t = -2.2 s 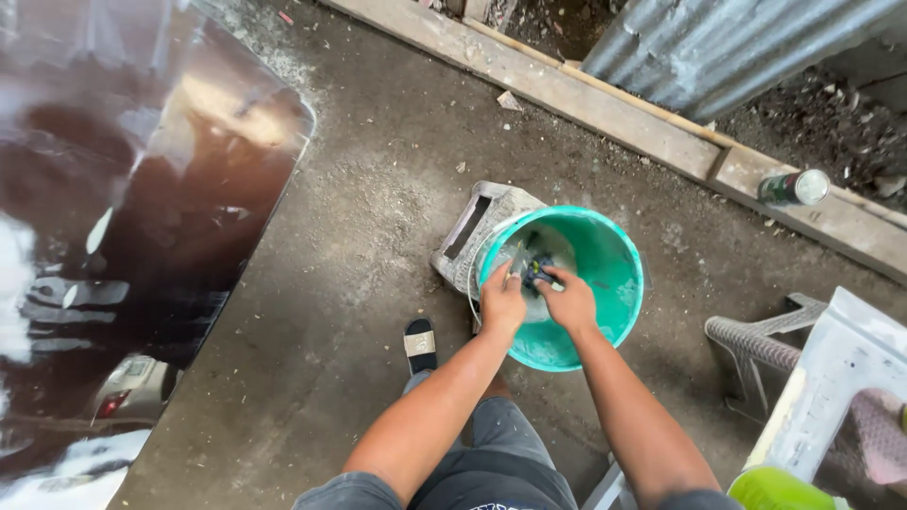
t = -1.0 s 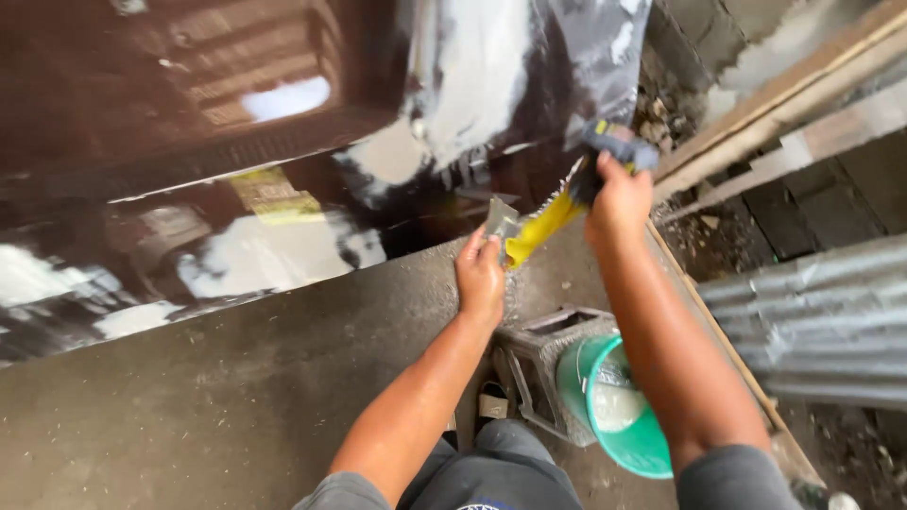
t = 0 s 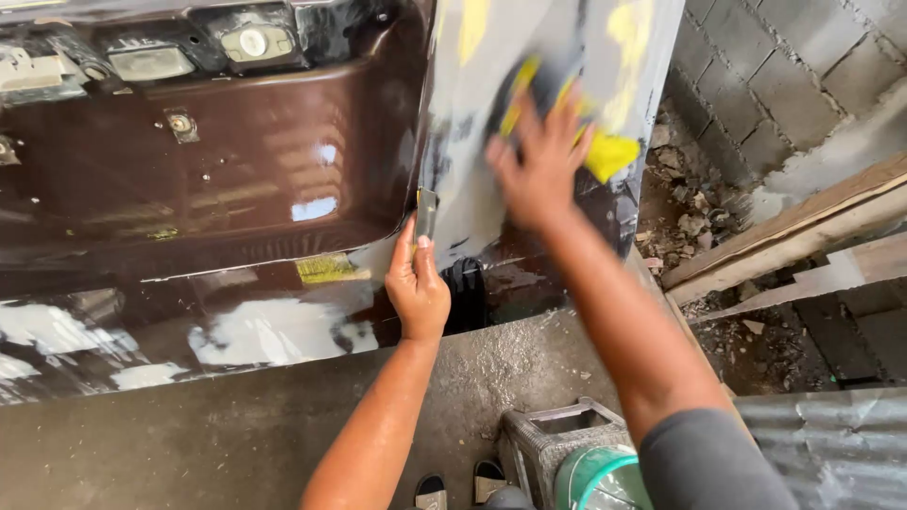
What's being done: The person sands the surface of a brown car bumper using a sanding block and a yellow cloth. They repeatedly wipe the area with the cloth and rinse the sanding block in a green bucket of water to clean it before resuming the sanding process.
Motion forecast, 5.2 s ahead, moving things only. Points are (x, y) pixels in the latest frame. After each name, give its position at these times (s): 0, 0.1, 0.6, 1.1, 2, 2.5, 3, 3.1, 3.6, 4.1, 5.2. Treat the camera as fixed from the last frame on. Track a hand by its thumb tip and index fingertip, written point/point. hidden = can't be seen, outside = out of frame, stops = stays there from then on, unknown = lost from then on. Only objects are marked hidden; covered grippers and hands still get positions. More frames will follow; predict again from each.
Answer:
gray and yellow cloth: (553, 113) (524, 215) outside (549, 176) outside outside outside outside outside outside outside
yellow-backed gray sandpaper: (425, 214) (423, 206) (438, 183) (517, 113) (543, 116) (545, 97) (539, 109) (538, 111) (546, 101) (554, 57) (565, 20)
left hand: (424, 239)/(420, 215) (422, 232)/(415, 205) (434, 213)/(427, 181) (503, 157)/(517, 125) (550, 172)/(544, 127) (553, 107)/(527, 86) (568, 51)/(534, 54) (542, 123)/(509, 127) (551, 111)/(516, 117) (558, 69)/(520, 82) (572, 28)/(535, 48)
right hand: (488, 146)/(521, 91) (475, 261)/(471, 221) outside (529, 215)/(516, 185) (637, 23)/outside (609, 2)/outside outside outside outside outside (621, 5)/outside

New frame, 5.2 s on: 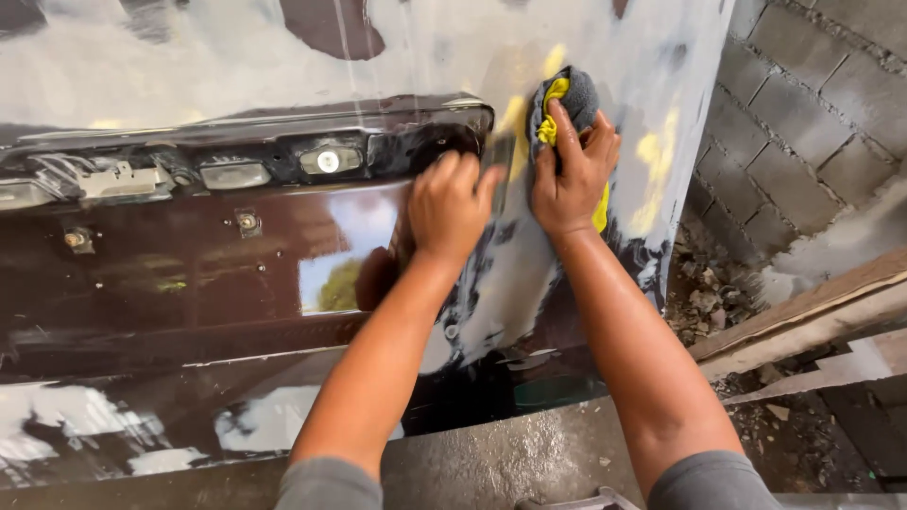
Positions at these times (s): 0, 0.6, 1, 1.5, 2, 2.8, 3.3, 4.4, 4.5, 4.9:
gray and yellow cloth: (564, 118) (570, 113) (568, 113) (575, 115) (571, 113) (560, 126) (546, 145) (546, 152) (542, 153) (535, 133)
yellow-backed gray sandpaper: (496, 163) (486, 241) (497, 230) (491, 241) (489, 231) (490, 161) (485, 158) (477, 220) (488, 158) (461, 266)
left hand: (503, 170)/(473, 185) (494, 242)/(462, 252) (498, 236)/(471, 240) (490, 255)/(460, 261) (489, 242)/(456, 250) (495, 170)/(468, 187) (488, 172)/(463, 189) (481, 231)/(451, 244) (494, 165)/(465, 176) (462, 278)/(431, 289)
right hand: (545, 149)/(553, 103) (547, 148)/(558, 102) (550, 149)/(556, 101) (553, 150)/(564, 105) (546, 148)/(558, 103) (543, 163)/(549, 121) (527, 157)/(547, 146) (535, 168)/(546, 153) (532, 169)/(544, 152) (529, 141)/(545, 103)

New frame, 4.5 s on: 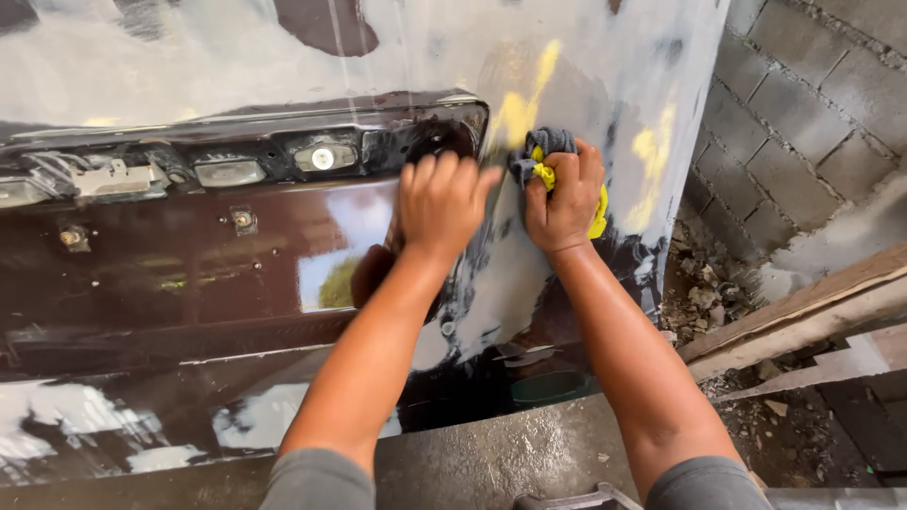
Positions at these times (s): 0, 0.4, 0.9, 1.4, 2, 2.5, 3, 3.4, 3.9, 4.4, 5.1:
gray and yellow cloth: (546, 162) (539, 142) (479, 263) (435, 261) (374, 310) (587, 429) outside outside stops
yellow-backed gray sandpaper: (492, 167) (463, 275) (365, 288) (363, 297) (279, 309) (509, 384) outside outside outside outside outside
left hand: (497, 174)/(468, 185) (464, 287)/(433, 297) (366, 286)/(364, 282) (364, 294)/(363, 291) (276, 310)/(293, 315) (510, 386)/(511, 385) outside outside outside outside outside
right hand: (536, 178)/(547, 161) (533, 151)/(550, 113) (421, 278)/(421, 275) (395, 297)/(375, 253) (326, 356)/(297, 308) (599, 414)/(596, 401) outside outside outside outside outside

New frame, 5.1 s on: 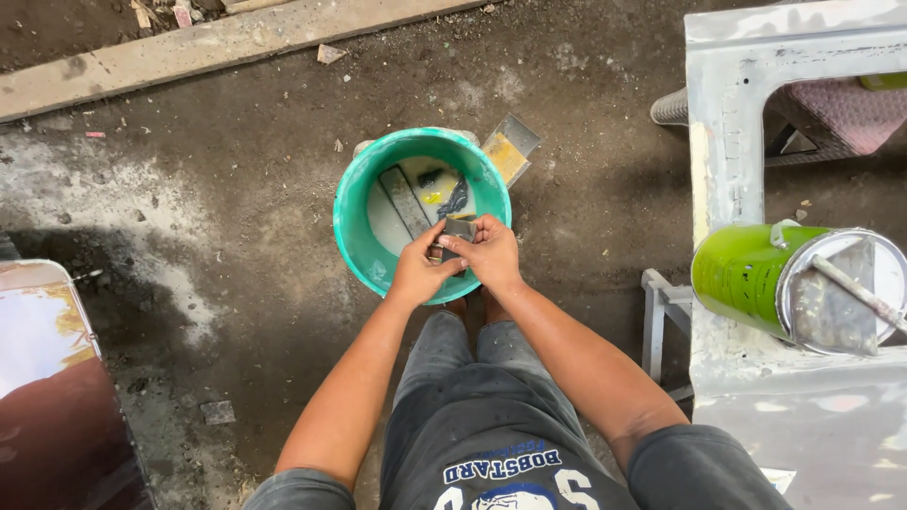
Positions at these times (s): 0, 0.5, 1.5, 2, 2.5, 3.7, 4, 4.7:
yellow-backed gray sandpaper: (456, 238) (445, 231) (442, 234) (445, 226) (440, 231) (443, 253) (446, 219) (470, 218)
left hand: (462, 264)/(444, 221) (452, 250)/(442, 208) (421, 221)/(421, 215) (425, 227)/(424, 222) (430, 234)/(417, 240) (430, 252)/(417, 257) (393, 206)/(377, 209) (428, 222)/(385, 204)
right hand: (449, 237)/(463, 234) (456, 244)/(453, 210) (450, 240)/(443, 214) (463, 223)/(459, 212) (455, 232)/(465, 211) (471, 243)/(462, 227) (509, 210)/(499, 205) (486, 237)/(485, 194)

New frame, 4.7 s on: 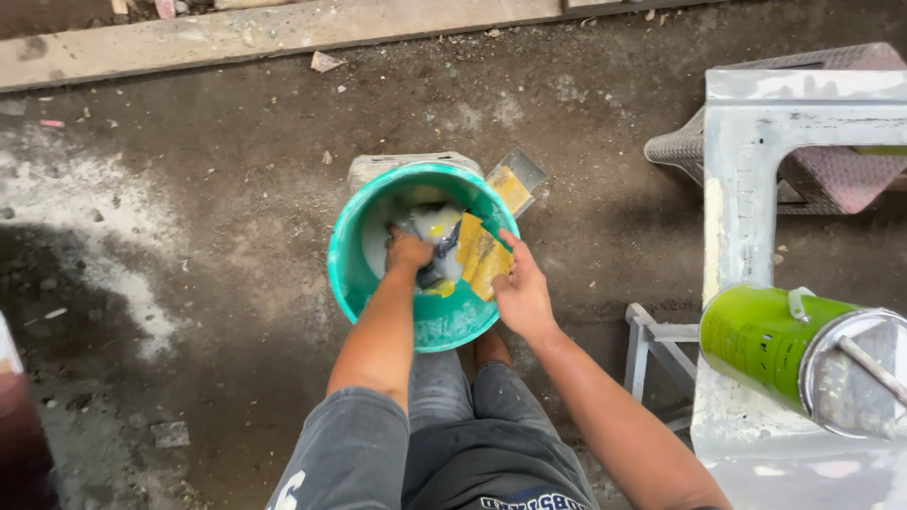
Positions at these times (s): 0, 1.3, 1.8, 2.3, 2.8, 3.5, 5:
yellow-backed gray sandpaper: (482, 256) (466, 253) (480, 251) (478, 246) (481, 250) (490, 241) (505, 279)
gray rectangular sanding block: hidden (391, 368) (373, 474) (417, 404) (424, 404) (427, 408) (519, 305)
left hand: (429, 246)/(384, 224) (445, 252)/(439, 221) (482, 282)/(456, 235) (465, 286)/(468, 257) (457, 299)/(464, 277) (475, 312)/(458, 256) (454, 250)/(449, 234)
right hand: (498, 278)/(499, 232) (463, 245)/(461, 229) (500, 213)/(460, 209) (487, 215)/(464, 205) (501, 204)/(498, 180) (508, 190)/(506, 169) (505, 270)/(505, 242)

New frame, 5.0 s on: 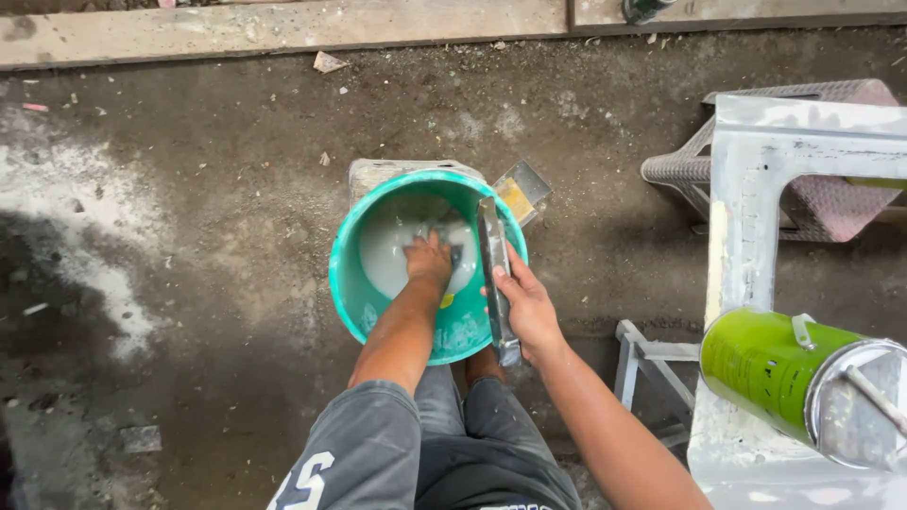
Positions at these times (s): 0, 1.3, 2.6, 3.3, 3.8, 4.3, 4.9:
gray and yellow cloth: (448, 261) (412, 301) outside outside outside hidden hidden
yellow-backed gray sandpaper: (496, 280) (459, 281) outside outside outside outside outside
gray rectangular sanding block: (500, 283) (461, 291) outside outside outside outside outside
left hand: (447, 254)/(443, 239) (429, 272)/(416, 269) outside outside outside unknown
right hand: (495, 272)/(497, 245) (445, 276)/(447, 241) outside outside outside outside outside

